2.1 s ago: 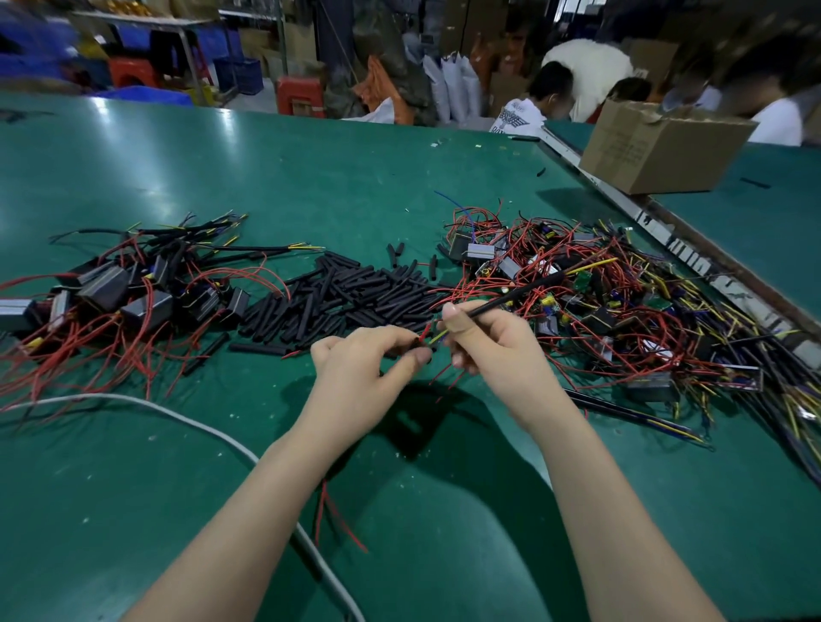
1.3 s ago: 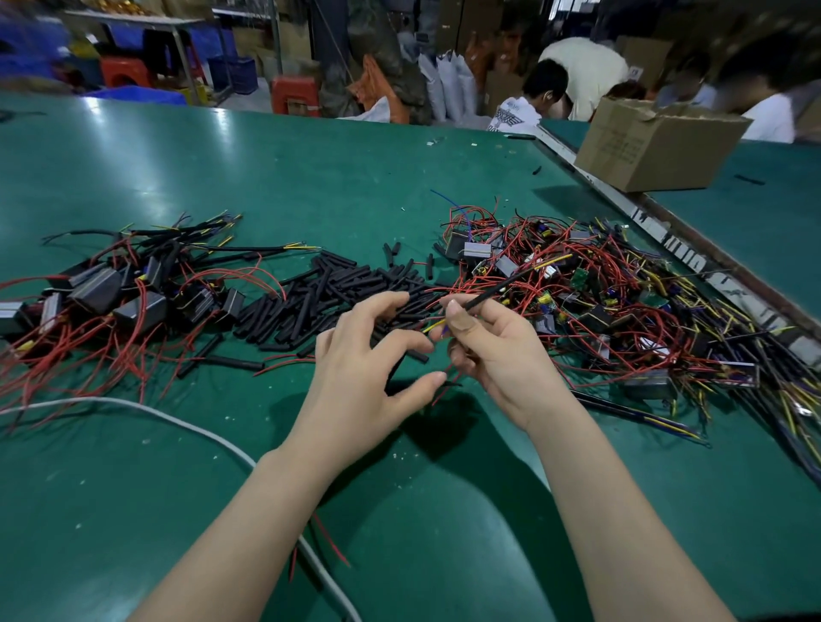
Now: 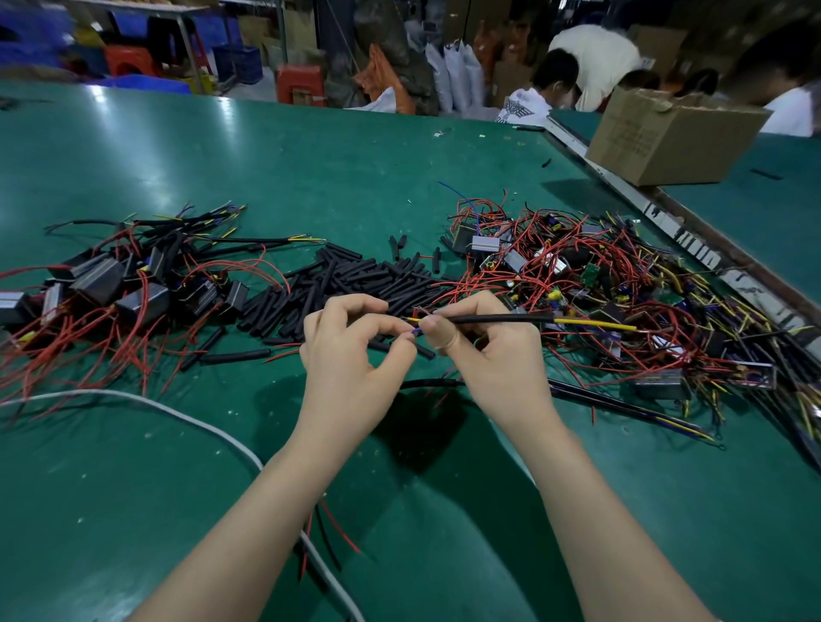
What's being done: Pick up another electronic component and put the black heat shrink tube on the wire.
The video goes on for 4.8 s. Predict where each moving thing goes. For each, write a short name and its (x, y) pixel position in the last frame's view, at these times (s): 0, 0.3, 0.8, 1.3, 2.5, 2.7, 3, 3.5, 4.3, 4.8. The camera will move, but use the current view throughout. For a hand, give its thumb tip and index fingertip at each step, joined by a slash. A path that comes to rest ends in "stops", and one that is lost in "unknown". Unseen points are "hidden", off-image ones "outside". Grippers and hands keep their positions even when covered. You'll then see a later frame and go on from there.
black sleeved cable with yellow and purple wires: (520, 318) (518, 314) (489, 354) (518, 309) (547, 299) (539, 300) (530, 301) (518, 313) stops
left hand: (407, 333)/(415, 331) (412, 335)/(417, 339) (401, 332)/(397, 335) (404, 318)/(411, 320) (382, 301)/(377, 314) (420, 330)/(407, 324) (408, 319)/(402, 318) (405, 322)/(399, 329) (405, 324)/(402, 326) (406, 327)/(417, 323)
right hand: (424, 312)/(432, 319) (429, 308)/(436, 317) (411, 333)/(409, 339) (430, 306)/(438, 309) (456, 299)/(475, 299) (450, 303)/(466, 300) (438, 305)/(457, 304) (422, 313)/(438, 309) (428, 306)/(460, 300) (422, 313)/(453, 297)

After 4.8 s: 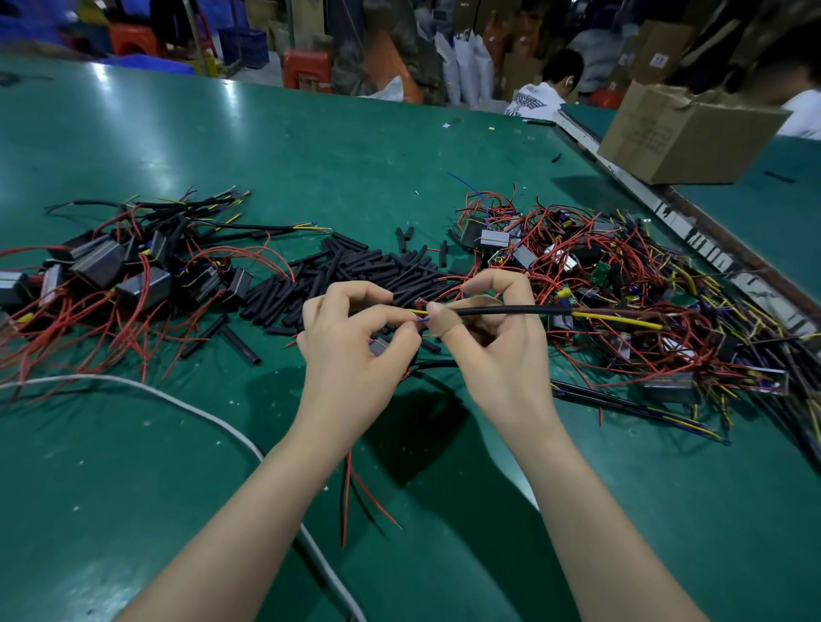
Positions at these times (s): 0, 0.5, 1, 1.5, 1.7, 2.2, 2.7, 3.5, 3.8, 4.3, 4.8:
black sleeved cable with yellow and purple wires: (529, 309) (539, 298) (538, 300) (536, 304) (549, 297) (535, 301) (532, 309) (530, 302) (530, 305) (528, 298) (527, 297)
electronic component with red leads and black tubes: (381, 359) (381, 359) (381, 359) (385, 366) (386, 369) (390, 376) (387, 377) (379, 374) (387, 377) (384, 390) (383, 390)
left hand: (413, 321)/(424, 317) (428, 323)/(434, 320) (440, 368)/(435, 359) (475, 401)/(468, 379) (461, 362)/(461, 364) (432, 325)/(441, 319) (428, 325)/(437, 321) (417, 319)/(431, 308) (421, 324)/(431, 315) (416, 321)/(431, 319) (411, 311)/(426, 326)
right hand: (430, 307)/(463, 291) (452, 292)/(483, 285) (461, 289)/(481, 285) (466, 300)/(471, 293) (463, 296)/(480, 287) (450, 300)/(471, 290) (449, 301)/(469, 295) (433, 305)/(455, 294) (435, 309)/(455, 294) (429, 313)/(452, 286) (426, 318)/(447, 280)

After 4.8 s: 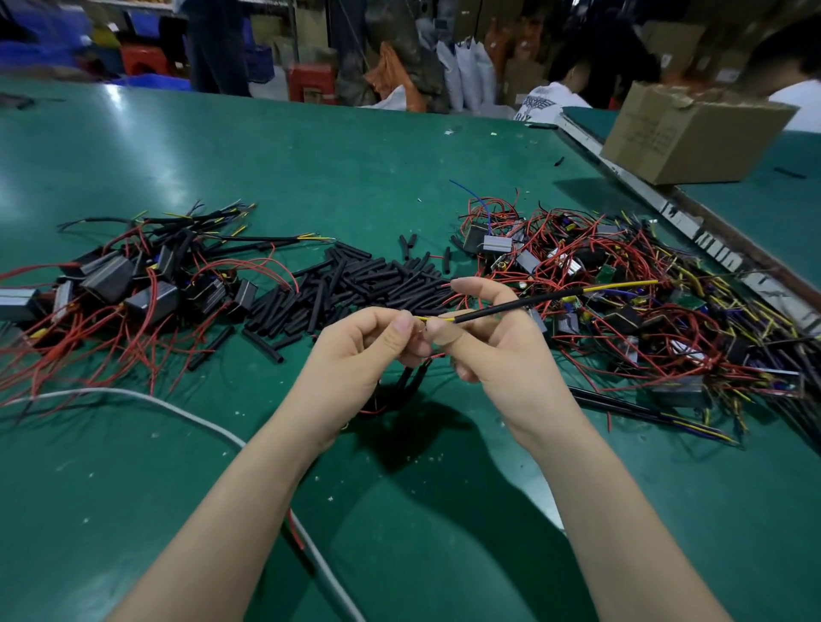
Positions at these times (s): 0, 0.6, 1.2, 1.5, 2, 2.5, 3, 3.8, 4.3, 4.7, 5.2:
electronic component with red leads and black tubes: (382, 398) (399, 397) (391, 401) (394, 398) (392, 399) (388, 403) (401, 406) (390, 411) (396, 411) (396, 408) (387, 402)
left hand: (412, 318)/(427, 332) (473, 373)/(443, 357) (443, 344)/(438, 348) (439, 342)/(427, 338) (431, 333)/(430, 338) (451, 376)/(423, 344) (473, 398)/(467, 375) (448, 351)/(450, 359) (437, 339)/(430, 331) (429, 339)/(436, 332) (413, 337)/(429, 328)
right hand: (427, 324)/(448, 285) (444, 310)/(458, 291) (440, 321)/(456, 291) (437, 323)/(454, 291) (432, 320)/(454, 288) (437, 324)/(462, 285) (452, 316)/(470, 289) (447, 326)/(455, 290) (439, 326)/(453, 290) (442, 325)/(455, 290) (424, 321)/(460, 273)

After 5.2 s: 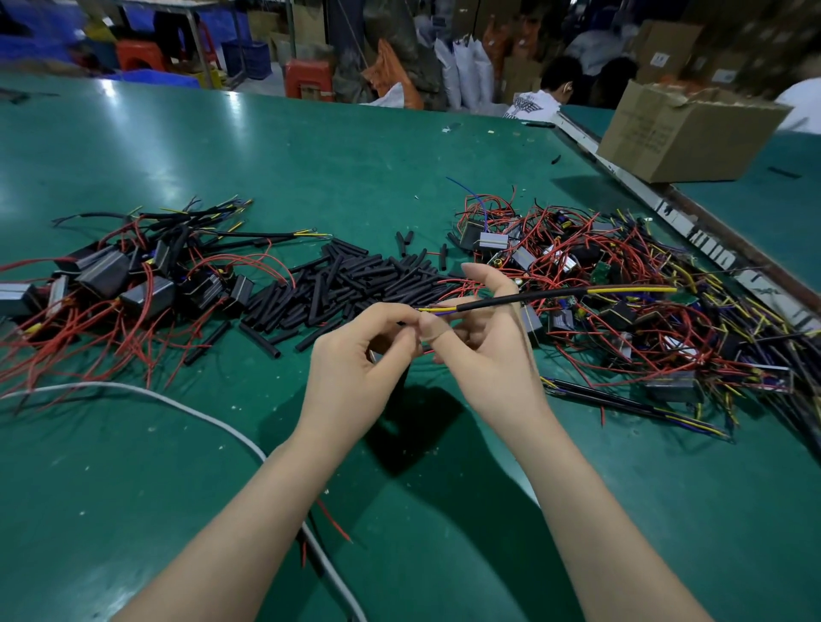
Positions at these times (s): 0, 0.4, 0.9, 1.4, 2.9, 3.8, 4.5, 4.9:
left hand: (410, 332)/(427, 323) (417, 330)/(423, 325) (422, 331)/(429, 327) (423, 333)/(430, 327) (428, 335)/(443, 321) (421, 323)/(418, 346) (419, 315)/(419, 352) (402, 327)/(425, 346)
right hand: (422, 317)/(458, 269) (432, 322)/(460, 259) (428, 328)/(457, 254) (430, 330)/(457, 256) (446, 333)/(458, 276) (429, 326)/(451, 259) (433, 316)/(429, 300) (438, 312)/(434, 314)

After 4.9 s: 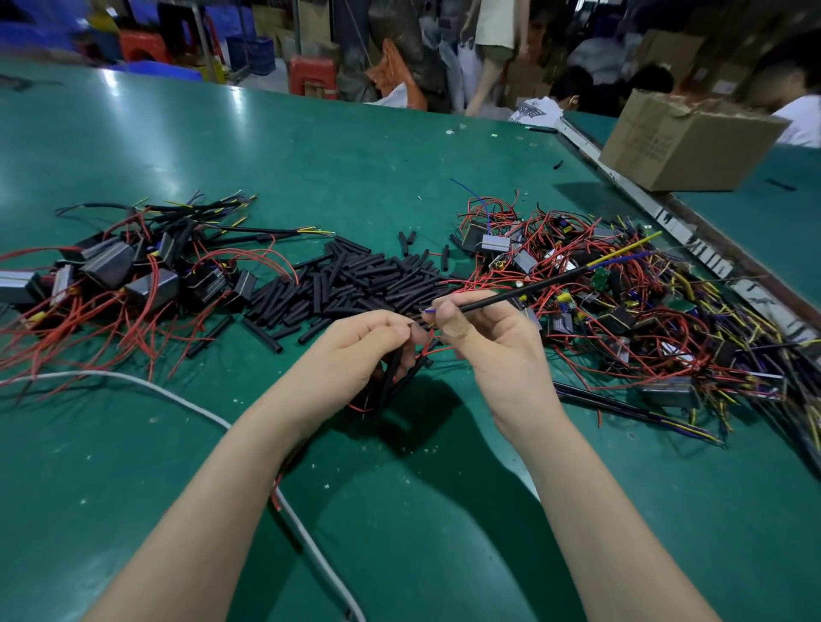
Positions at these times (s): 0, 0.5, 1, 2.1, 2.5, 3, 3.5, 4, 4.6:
black sleeved cable with yellow and purple wires: (539, 285) (510, 252) (529, 276) (518, 319) (512, 313) (507, 309) (523, 320) (536, 322) (532, 308)
electronic component with red leads and black tubes: (375, 392) (378, 390) (375, 392) (378, 381) (382, 379) (387, 384) (383, 384) (383, 387) (400, 385)
left hand: (404, 324)/(426, 343) (417, 324)/(422, 328) (410, 317)/(419, 324) (409, 301)/(413, 302) (412, 307)/(418, 297) (406, 307)/(413, 308) (405, 298)/(421, 319) (411, 304)/(429, 322) (415, 308)/(418, 300)
right hand: (440, 310)/(437, 311) (441, 308)/(444, 298) (438, 308)/(435, 304) (425, 302)/(449, 281) (428, 295)/(447, 286) (425, 300)/(426, 295) (422, 305)/(448, 283) (420, 306)/(456, 270) (438, 298)/(476, 280)

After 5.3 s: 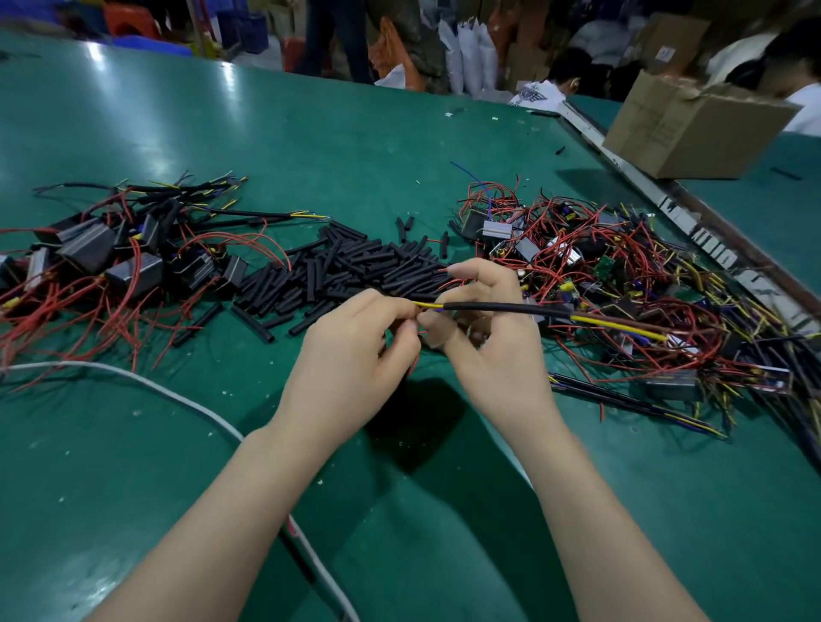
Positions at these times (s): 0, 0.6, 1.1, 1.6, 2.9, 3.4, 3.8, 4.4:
black sleeved cable with yellow and purple wires: (526, 309) (529, 290) (537, 278) (542, 265) (552, 264) (544, 267) (530, 268) (482, 265)
electronic component with red leads and black tubes: (391, 387) (382, 402) (393, 389) (401, 396) (411, 383) (410, 412) (399, 390) (398, 427)
left hand: (411, 322)/(418, 319) (416, 316)/(431, 331) (421, 313)/(435, 328) (434, 323)/(446, 339) (439, 305)/(460, 330) (436, 321)/(456, 339) (423, 305)/(442, 327) (443, 340)/(451, 351)
right hand: (421, 314)/(450, 268) (445, 299)/(439, 308) (440, 297)/(433, 310) (435, 309)/(445, 326) (449, 293)/(444, 310) (437, 308)/(435, 329) (433, 299)/(429, 312) (429, 301)/(443, 313)

